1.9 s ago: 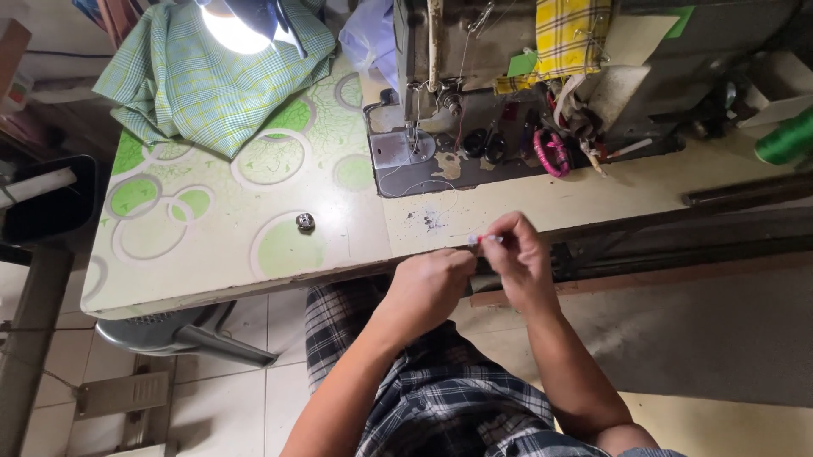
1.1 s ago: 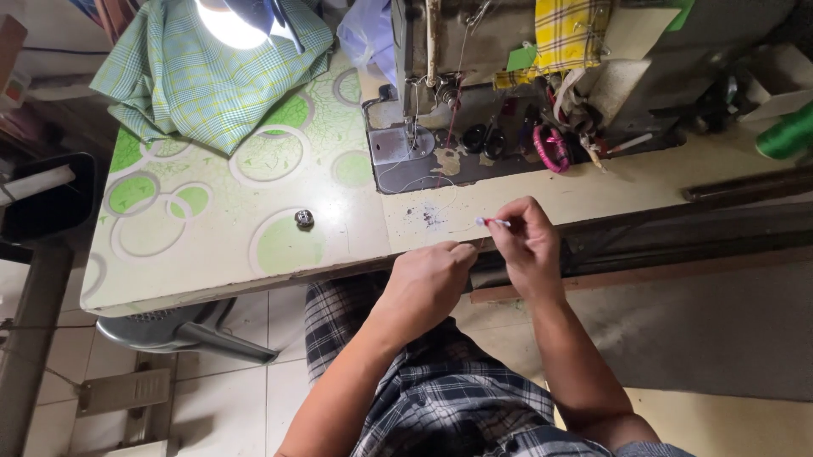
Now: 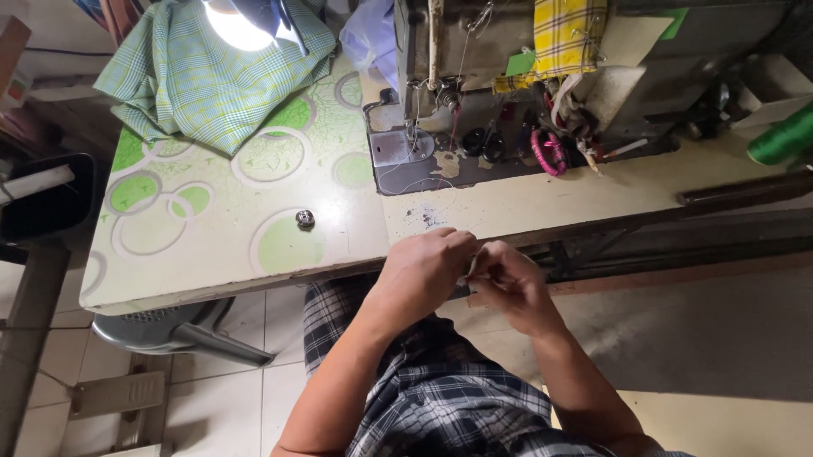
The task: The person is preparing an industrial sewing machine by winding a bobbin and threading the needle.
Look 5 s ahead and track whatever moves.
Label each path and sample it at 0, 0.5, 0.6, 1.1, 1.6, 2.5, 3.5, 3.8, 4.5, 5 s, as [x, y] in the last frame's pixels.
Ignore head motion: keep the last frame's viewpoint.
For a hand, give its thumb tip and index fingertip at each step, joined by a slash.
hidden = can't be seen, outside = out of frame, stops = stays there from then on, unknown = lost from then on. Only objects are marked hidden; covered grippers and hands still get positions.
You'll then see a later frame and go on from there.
small white roll wound with red thread: [469, 272] [475, 247] [476, 242] [484, 231] [481, 235] [488, 233] [456, 275] [476, 269] [481, 238] [472, 265]
left hand: [463, 252]/[466, 253] [461, 262]/[463, 264] [461, 272]/[466, 279] [458, 282]/[462, 290] [456, 276]/[456, 281] [459, 276]/[461, 279] [447, 256]/[448, 258] [455, 266]/[456, 275] [456, 279]/[460, 284] [457, 266]/[455, 266]
right hand: [466, 279]/[471, 278] [468, 282]/[473, 275] [479, 242]/[478, 244] [480, 234]/[481, 232] [479, 237]/[482, 235] [487, 234]/[490, 235] [453, 278]/[460, 277] [481, 274]/[478, 270] [482, 241]/[486, 240] [473, 269]/[475, 264]

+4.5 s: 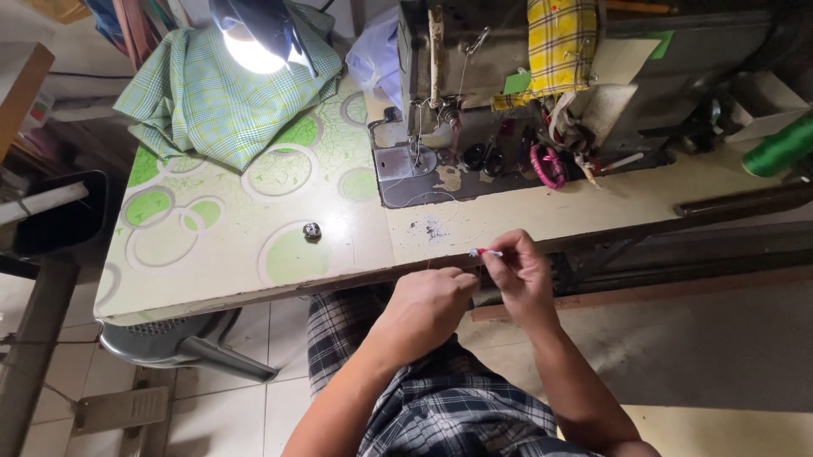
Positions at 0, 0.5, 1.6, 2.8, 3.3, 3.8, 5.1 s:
small white roll wound with red thread: [484, 253] [475, 278] [480, 251] [476, 277] [470, 262] [477, 255] [467, 267]
left hand: [460, 292]/[464, 297] [461, 280]/[459, 280] [460, 295]/[462, 298] [460, 291]/[463, 292] [459, 298]/[461, 299] stops
right hand: [485, 255]/[489, 254] [476, 282]/[478, 277] [478, 254]/[480, 253] [468, 286]/[470, 280] [472, 265]/[473, 263] [479, 255]/[482, 255] [470, 269]/[472, 269]

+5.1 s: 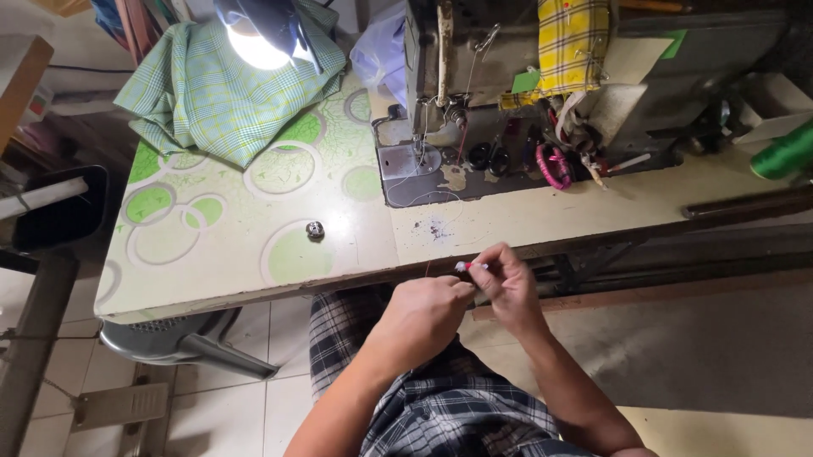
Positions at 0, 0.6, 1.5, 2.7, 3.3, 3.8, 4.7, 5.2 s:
small white roll wound with red thread: [470, 267] [479, 258] [477, 265] [468, 256] [479, 263] [475, 278] [485, 249] [487, 250]
left hand: [458, 302]/[462, 304] [458, 283]/[459, 290] [464, 289]/[468, 290] [461, 294]/[459, 298] [459, 293]/[460, 296] [458, 286]/[460, 288] [458, 293]/[458, 299] [459, 298]/[461, 303]
right hand: [472, 268]/[475, 268] [486, 259]/[487, 261] [482, 266]/[484, 267] [471, 260]/[472, 259] [487, 262]/[483, 265] [478, 279]/[480, 277] [484, 252]/[490, 252] [485, 252]/[493, 250]

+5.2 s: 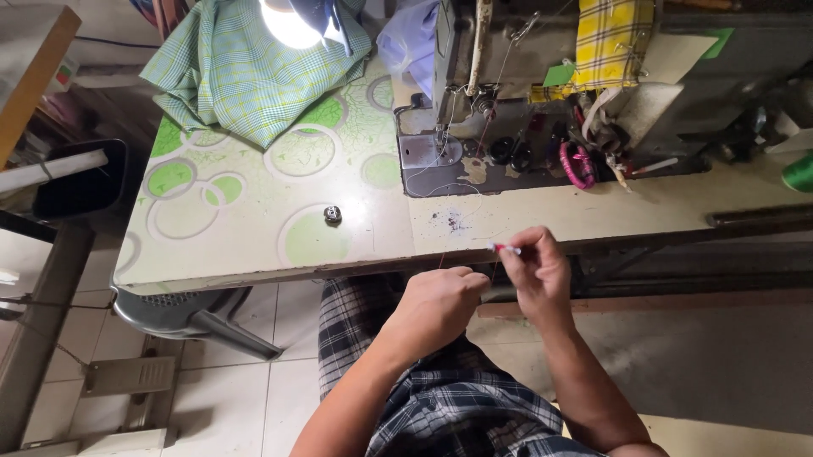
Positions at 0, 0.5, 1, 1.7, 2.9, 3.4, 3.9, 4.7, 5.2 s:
small white roll wound with red thread: [503, 248] [496, 263] [500, 262] [510, 278] [516, 256] [516, 255] [518, 256] [530, 242] [529, 243]
left hand: [472, 294]/[473, 299] [466, 311]/[475, 321] [482, 319]/[485, 322] [488, 260]/[482, 264] [481, 238]/[485, 238] [484, 275]/[484, 277] [488, 272]/[489, 275] [507, 287]/[509, 291] [506, 293]/[507, 296]
right hand: [501, 250]/[508, 249] [499, 266]/[505, 267] [505, 263]/[507, 262] [512, 279]/[514, 279] [519, 255]/[522, 253] [520, 256]/[523, 254] [521, 256]/[528, 256] [532, 242]/[536, 241] [533, 244]/[536, 241]

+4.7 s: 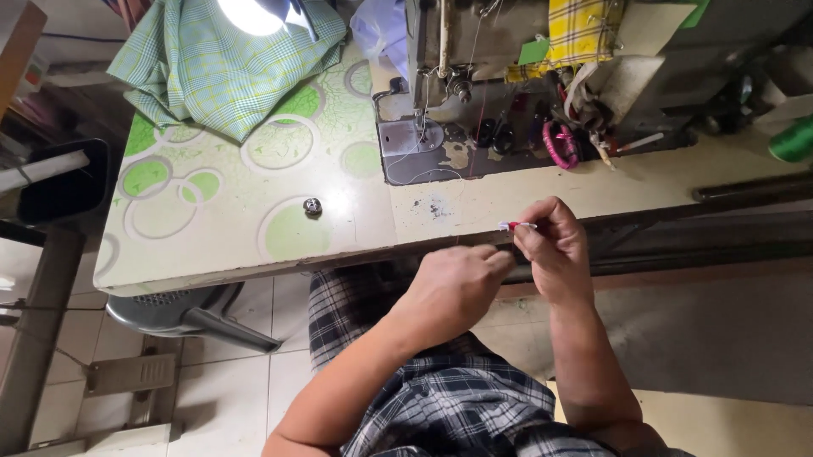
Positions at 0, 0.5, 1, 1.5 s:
small white roll wound with red thread: [514, 226] [514, 226] [507, 234] [503, 242]
left hand: [492, 272]/[494, 276] [491, 278]/[492, 281] [492, 264]/[496, 266] [486, 222]/[490, 223]
right hand: [516, 226]/[520, 224] [518, 227]/[521, 224] [513, 238]/[516, 234] [504, 245]/[508, 243]

